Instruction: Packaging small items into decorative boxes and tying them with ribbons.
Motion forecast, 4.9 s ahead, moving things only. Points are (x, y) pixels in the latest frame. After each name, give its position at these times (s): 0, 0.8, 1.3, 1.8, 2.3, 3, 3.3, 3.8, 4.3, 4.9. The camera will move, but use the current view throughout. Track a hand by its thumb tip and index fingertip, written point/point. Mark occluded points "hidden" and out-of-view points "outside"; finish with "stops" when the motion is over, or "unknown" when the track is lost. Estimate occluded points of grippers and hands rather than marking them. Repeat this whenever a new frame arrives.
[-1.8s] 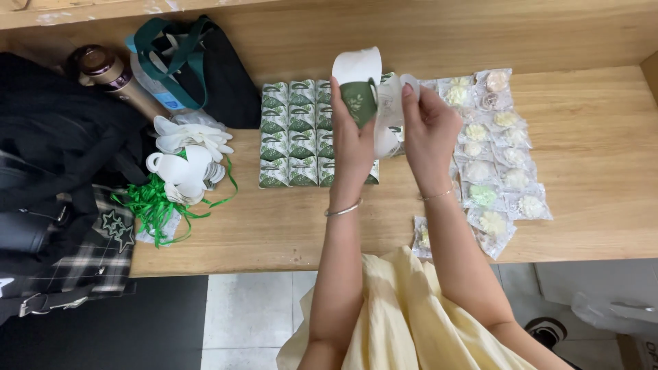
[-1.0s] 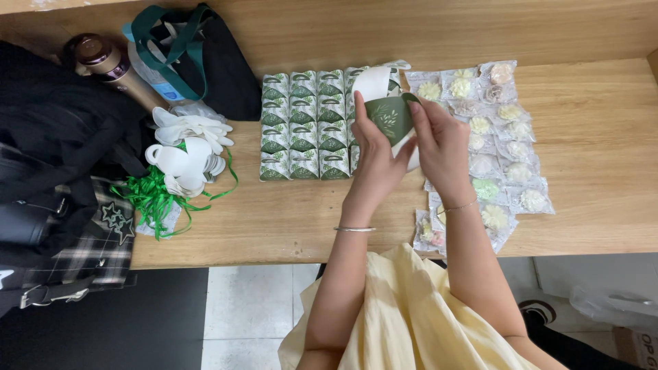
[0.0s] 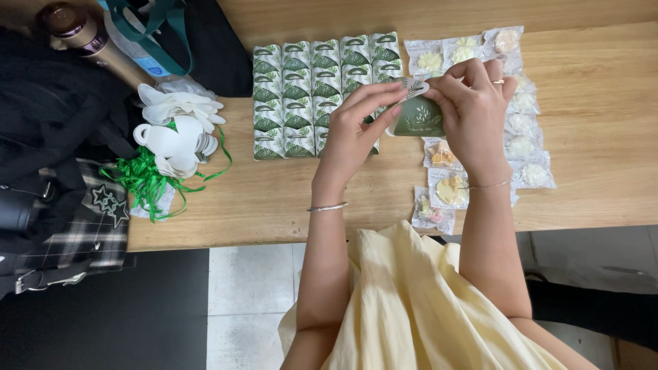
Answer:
green and white paper gift box: (417, 111) (399, 116) (397, 113) (392, 116) (386, 107) (395, 109) (400, 108) (393, 121) (389, 143) (382, 170)
left hand: (401, 110)/(408, 89) (388, 103)/(379, 100) (378, 103)/(373, 101) (376, 104)/(373, 106) (363, 96)/(359, 97) (391, 102)/(384, 99) (393, 105)/(390, 96) (383, 103)/(380, 78) (377, 126)/(362, 99) (209, 190)/(203, 183)
right hand: (429, 91)/(430, 92) (406, 107)/(407, 77) (400, 107)/(403, 96) (396, 111)/(399, 97) (422, 95)/(438, 50) (395, 123)/(400, 84) (404, 105)/(407, 95) (393, 112)/(397, 102) (388, 134)/(392, 124) (387, 166)/(388, 162)

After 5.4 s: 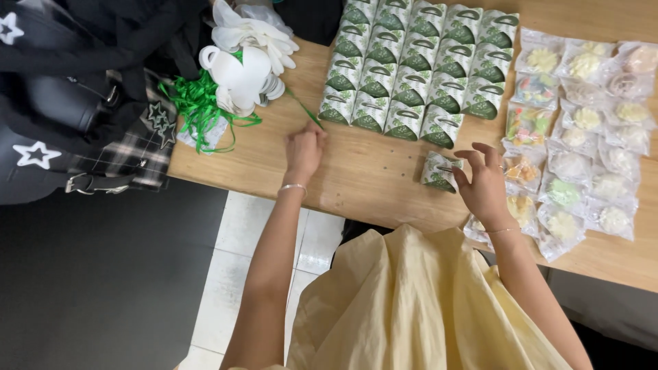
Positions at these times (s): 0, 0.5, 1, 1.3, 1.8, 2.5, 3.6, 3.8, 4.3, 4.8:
green and white paper gift box: (441, 172) (441, 172) (442, 170) (440, 170) (443, 175) (443, 168) (437, 164) (436, 156) stops
green satin ribbon: (305, 110) (445, 191) (459, 217) (445, 213) (447, 198) (446, 164) (441, 195) (441, 197) (440, 199) (430, 180)
left hand: (324, 135)/(319, 135) (436, 182)/(430, 180) (447, 150)/(437, 151) (443, 147)/(449, 143) (440, 165)/(455, 157) (419, 135)/(424, 126) (429, 167)/(435, 188) (436, 153)/(446, 175) (439, 169)/(435, 165) (429, 165)/(428, 172)
right hand: (455, 171)/(459, 154) (463, 200)/(455, 195) (456, 191)/(444, 192) (454, 188)/(442, 184) (446, 182)/(435, 180) (450, 192)/(437, 193) (450, 183)/(436, 185) (450, 185)/(439, 182) (441, 182)/(430, 181) (438, 185)/(434, 185)

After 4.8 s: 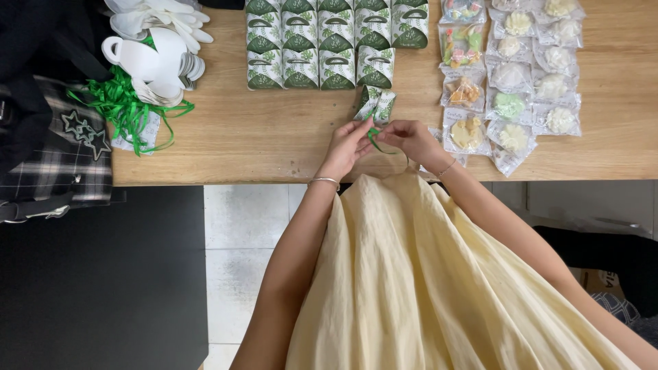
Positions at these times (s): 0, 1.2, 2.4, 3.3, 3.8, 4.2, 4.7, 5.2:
green satin ribbon: (373, 135) (367, 128) (373, 124) (378, 122) (370, 120) (368, 120) stops
left hand: (369, 120)/(371, 127) (368, 128)/(369, 122) (370, 133)/(369, 127) (348, 131)/(345, 129) (328, 125)/(329, 123) (322, 122)/(325, 117) (352, 133)/(336, 115) (358, 126)/(347, 113)
right hand: (382, 138)/(380, 138) (384, 125)/(380, 114) (379, 122)/(382, 107) (404, 116)/(405, 113) (409, 112)/(409, 109) (412, 114)/(413, 112) (403, 122)/(409, 101) (375, 118)/(382, 110)

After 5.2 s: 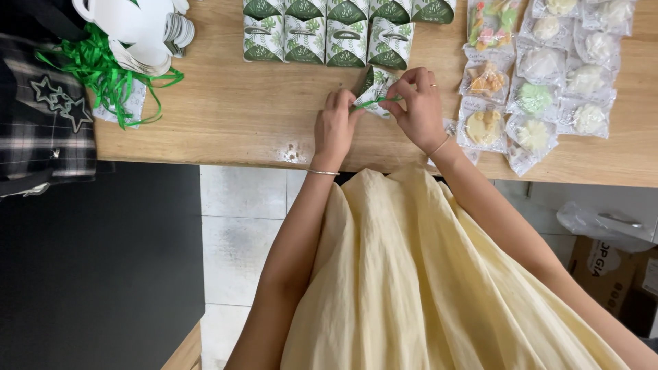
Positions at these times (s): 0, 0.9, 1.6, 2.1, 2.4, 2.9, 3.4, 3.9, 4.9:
green and white paper gift box: (376, 91) (383, 97) (387, 102) (377, 100) (373, 98) (371, 103) (373, 102) (379, 102) (382, 102)
green satin ribbon: (374, 101) (387, 100) (382, 118) (373, 108) (366, 106) (365, 98) (368, 108) (373, 113) (376, 110)
left hand: (364, 112)/(353, 96) (364, 108)/(357, 114) (372, 118)/(376, 117) (365, 106)/(366, 101) (365, 108)/(362, 103) (364, 106)/(359, 103) (366, 109)/(361, 88) (373, 109)/(370, 102) (372, 108)/(370, 108)
right hand: (383, 104)/(392, 95) (394, 105)/(405, 102) (395, 121)/(398, 118) (382, 108)/(382, 105) (372, 102)/(372, 98) (376, 100)/(375, 91) (371, 117)/(370, 109) (377, 107)/(375, 103) (380, 111)/(376, 101)

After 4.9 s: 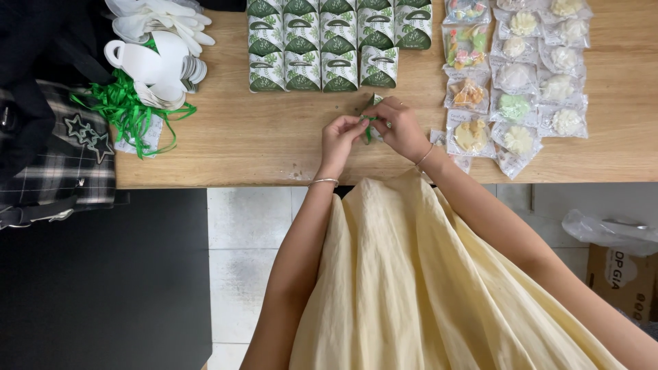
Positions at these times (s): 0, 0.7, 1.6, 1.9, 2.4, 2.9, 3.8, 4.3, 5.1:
green and white paper gift box: (373, 115) (378, 116) (378, 117) (375, 116) (373, 113) (377, 116) (424, 77) (427, 74) (431, 69)
green satin ribbon: (368, 123) (374, 115) (380, 127) (375, 124) (372, 117) (370, 120) (418, 71) (420, 69) (422, 64)
green and white paper gift box: (378, 67) (378, 67) (378, 67) (378, 67) (378, 67) (378, 67) (378, 67) (375, 74) (378, 112)
left hand: (365, 122)/(363, 122) (367, 120)/(363, 119) (370, 130)/(372, 127) (365, 127)/(366, 127) (358, 119)/(357, 121) (344, 142)/(344, 136) (345, 154)/(347, 151) (342, 153)/(343, 150) (178, 130)/(161, 127)
right hand: (372, 124)/(367, 114) (379, 117)/(381, 100) (393, 121)/(397, 118) (401, 118)/(398, 112) (400, 114)/(399, 107) (392, 110)/(388, 99) (436, 66)/(435, 60) (396, 74)/(392, 64) (397, 106)/(399, 107)

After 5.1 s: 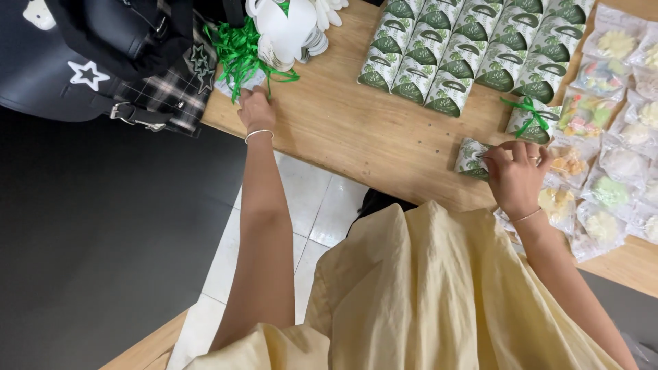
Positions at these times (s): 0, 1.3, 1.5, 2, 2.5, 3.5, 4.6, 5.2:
green and white paper gift box: (475, 158) (493, 179) (493, 179) (482, 179) stops
green satin ribbon: hidden (492, 196) (491, 192) (487, 192) (487, 191) (482, 190) (477, 188) (488, 175)
left hand: (274, 100)/(261, 91) (476, 197)/(481, 183) (473, 173)/(472, 165) (490, 165)/(490, 162) (485, 153)/(475, 150) (481, 168)/(482, 164) (488, 175)/(462, 169) (501, 131)/(486, 131)
right hand: (489, 160)/(491, 161) (495, 204)/(490, 201) (503, 198)/(496, 196) (493, 199)/(490, 200) (487, 200)/(487, 201) (482, 198)/(480, 201) (483, 189)/(478, 190) (488, 196)/(475, 198)

